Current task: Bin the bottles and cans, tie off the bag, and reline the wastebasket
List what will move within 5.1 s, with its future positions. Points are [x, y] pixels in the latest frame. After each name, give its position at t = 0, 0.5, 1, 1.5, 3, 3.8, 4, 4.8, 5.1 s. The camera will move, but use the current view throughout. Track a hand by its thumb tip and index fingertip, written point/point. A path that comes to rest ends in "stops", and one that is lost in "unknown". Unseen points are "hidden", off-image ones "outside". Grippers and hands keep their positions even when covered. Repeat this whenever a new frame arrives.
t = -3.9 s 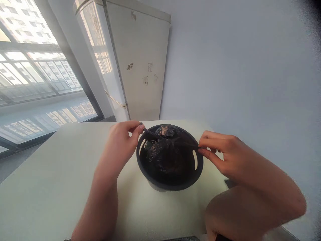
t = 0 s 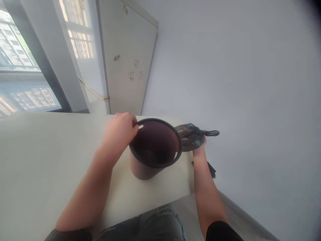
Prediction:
mauve wastebasket with black rim: [154, 148] [143, 143] [142, 140] [142, 137] [146, 133] [148, 137] stops
empty black bin liner: [211, 170] [211, 170] [211, 170] [211, 170] [155, 178] [148, 197] [145, 198] [148, 193] [149, 187]
left hand: [138, 127]/[139, 129] [128, 124]/[130, 126] [128, 120]/[129, 124] [131, 117]/[129, 119] [133, 111]/[125, 107] [135, 182]/[133, 172] [132, 175]/[128, 176] [127, 180]/[120, 176] [121, 175]/[113, 172]

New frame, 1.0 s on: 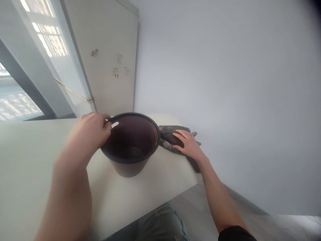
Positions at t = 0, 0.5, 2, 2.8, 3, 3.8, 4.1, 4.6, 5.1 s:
mauve wastebasket with black rim: [130, 144] [130, 140] [134, 135] [137, 139] stops
empty black bin liner: [195, 165] [195, 165] [146, 185] [134, 210] [129, 211] [134, 204] [136, 196] [143, 195] [132, 192]
left hand: [109, 124]/[112, 128] [113, 120]/[113, 123] [114, 113]/[105, 109] [126, 191]/[124, 179] [121, 185]/[118, 185] [114, 193]/[107, 187] [107, 187]/[99, 184] [131, 196]/[125, 184] [115, 193]/[121, 184]
right hand: [178, 143]/[175, 135] [185, 144]/[184, 135] [140, 197]/[135, 179] [137, 171]/[131, 171] [139, 172]/[135, 168] [138, 180]/[139, 167] [149, 172]/[145, 171] [150, 173]/[145, 174] [139, 182]/[133, 186]

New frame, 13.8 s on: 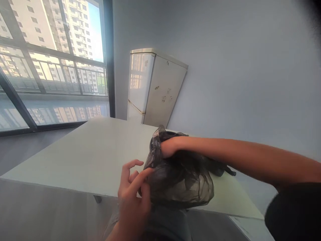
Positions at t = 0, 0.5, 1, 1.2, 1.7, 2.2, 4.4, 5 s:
mauve wastebasket with black rim: [163, 167] [163, 167] [163, 167] [163, 167] [163, 167] [166, 165] [166, 161] [163, 155]
empty black bin liner: [178, 174] [170, 164] [172, 158] [178, 158] [179, 155] [177, 160] [169, 160] [168, 153]
left hand: [142, 178]/[154, 174] [146, 151]/[146, 142] [155, 163]/[152, 157] [154, 161]/[146, 144] [157, 164]/[149, 144] [164, 178]/[153, 151] [157, 183]/[140, 155] [154, 176]/[142, 154]

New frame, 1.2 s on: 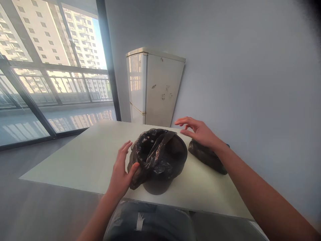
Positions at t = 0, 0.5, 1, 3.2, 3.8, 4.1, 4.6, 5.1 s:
filled black trash bag: [209, 157] [209, 157] [209, 157] [209, 157] [209, 157] [209, 157] [209, 157] [216, 150]
mauve wastebasket with black rim: [160, 167] [160, 167] [162, 164] [159, 161] [158, 154] [159, 152] [155, 141] [165, 134]
empty black bin liner: [157, 157] [163, 154] [163, 159] [158, 159] [158, 152] [159, 150] [157, 139] [167, 132]
left hand: [138, 161]/[133, 144] [142, 164]/[138, 144] [152, 178]/[143, 151] [150, 184]/[132, 156] [149, 176]/[137, 154] [148, 171]/[143, 159] [150, 160]/[146, 152] [161, 152]/[157, 145]
right hand: [179, 132]/[173, 126] [194, 136]/[193, 138] [183, 174]/[181, 179] [160, 136]/[155, 129] [164, 123]/[168, 112] [178, 152]/[182, 135] [179, 160]/[178, 151] [206, 147]/[208, 142]

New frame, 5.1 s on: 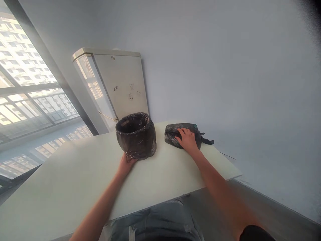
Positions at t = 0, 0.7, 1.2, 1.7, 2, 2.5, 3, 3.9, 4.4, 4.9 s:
filled black trash bag: [183, 136] [184, 144] [189, 148] [187, 168] [141, 166] [122, 154] [125, 153] [127, 153] [126, 155] [124, 156]
mauve wastebasket with black rim: [136, 137] [148, 127] [155, 125] [162, 126] stops
empty black bin liner: [136, 135] [148, 125] [155, 123] [162, 123] stops
left hand: [138, 157]/[132, 151] [148, 145]/[143, 142] [155, 144]/[149, 140] [149, 151]/[149, 147] [124, 164]/[128, 164] [121, 162]/[123, 159] [123, 162]/[123, 157] [117, 160]/[117, 158] [106, 162]/[103, 163] unknown
right hand: [178, 136]/[179, 130] [204, 140]/[207, 139] [207, 153]/[205, 154] [200, 186]/[197, 182] [147, 178]/[148, 172] [134, 159]/[133, 157] [134, 158]/[136, 155] [136, 159]/[135, 157] [150, 145]/[147, 142] [133, 161]/[128, 164]

